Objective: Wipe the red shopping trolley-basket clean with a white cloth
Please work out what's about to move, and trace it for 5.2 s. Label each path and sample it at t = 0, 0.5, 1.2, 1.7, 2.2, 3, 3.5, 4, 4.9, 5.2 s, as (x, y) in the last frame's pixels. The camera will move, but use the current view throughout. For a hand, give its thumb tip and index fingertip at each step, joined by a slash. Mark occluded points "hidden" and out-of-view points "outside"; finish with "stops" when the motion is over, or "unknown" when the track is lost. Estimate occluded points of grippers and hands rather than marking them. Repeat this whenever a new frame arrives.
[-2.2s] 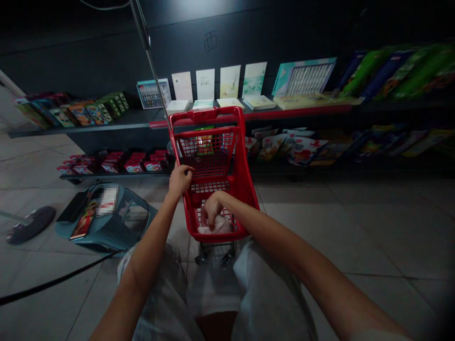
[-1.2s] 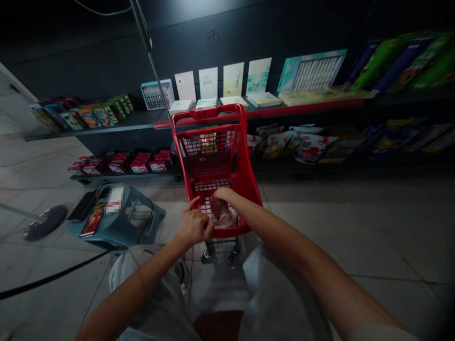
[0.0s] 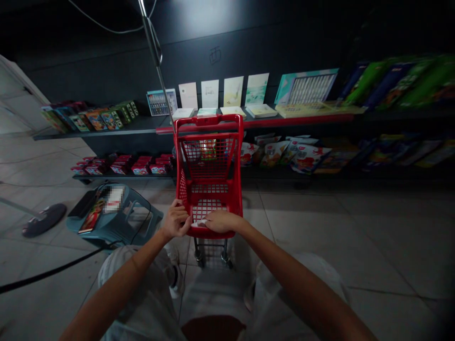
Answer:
red shopping trolley: (208, 178) (211, 180) (215, 177) (218, 174) (220, 169) (216, 170) (215, 170) (217, 169) (224, 169) (230, 168)
white cloth: (201, 224) (198, 227) (201, 220) (197, 212) (199, 203) (215, 187) (214, 180) (211, 182) (217, 176) (233, 166)
left hand: (191, 218)/(183, 227) (187, 221)/(177, 228) (184, 213)/(177, 220) (181, 205)/(182, 208) (177, 196)/(182, 193) (193, 204)/(190, 212) (182, 201)/(179, 208) (203, 215)/(199, 214) (188, 206)/(185, 210) (188, 201)/(185, 205)
right hand: (201, 222)/(204, 225) (197, 226)/(201, 230) (202, 219)/(207, 223) (194, 217)/(205, 216) (202, 213)/(203, 211) (218, 196)/(210, 190) (215, 188)/(210, 183) (213, 191)/(207, 185) (219, 185)/(215, 181) (234, 177)/(231, 171)

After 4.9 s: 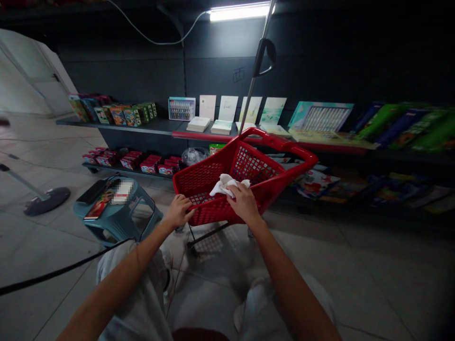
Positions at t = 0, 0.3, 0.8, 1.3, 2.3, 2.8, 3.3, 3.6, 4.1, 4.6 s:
red shopping trolley: (237, 180) (242, 179) (245, 180) (247, 179) (246, 177) (249, 177) stops
white cloth: (228, 186) (245, 179) (254, 176) (257, 176) (265, 172) (280, 166) (222, 174) (226, 174) (250, 172) (272, 168)
left hand: (196, 209)/(192, 213) (197, 205)/(192, 208) (195, 198)/(190, 202) (197, 195)/(198, 196) (201, 189)/(197, 188) (201, 185)/(198, 181) stops
right hand: (229, 195)/(226, 189) (245, 189)/(243, 183) (251, 187)/(250, 182) (254, 187)/(252, 183) (265, 181)/(261, 171) (276, 177)/(273, 167) (214, 185)/(215, 177) (227, 184)/(221, 178) (248, 183)/(241, 175) (269, 180)/(264, 170)

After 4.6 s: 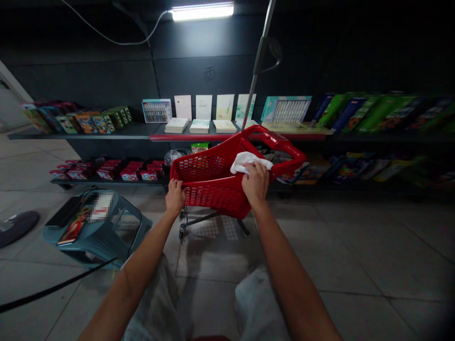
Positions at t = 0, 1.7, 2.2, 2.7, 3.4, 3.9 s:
white cloth: (249, 163) (238, 188) hidden hidden (267, 197) (224, 198)
left hand: (186, 188)/(184, 183) (184, 196)/(175, 177) (187, 198)/(181, 181) (186, 199)/(182, 180) stops
right hand: (247, 174)/(241, 165) (228, 189)/(235, 187) unknown

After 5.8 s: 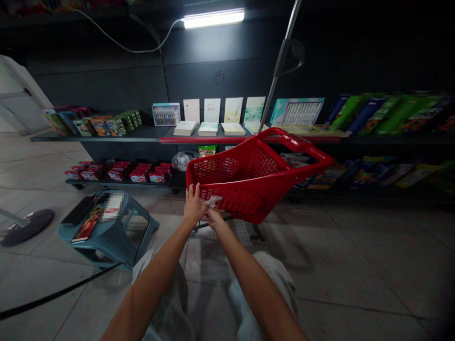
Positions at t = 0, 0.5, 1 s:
white cloth: hidden (225, 202) (275, 197)

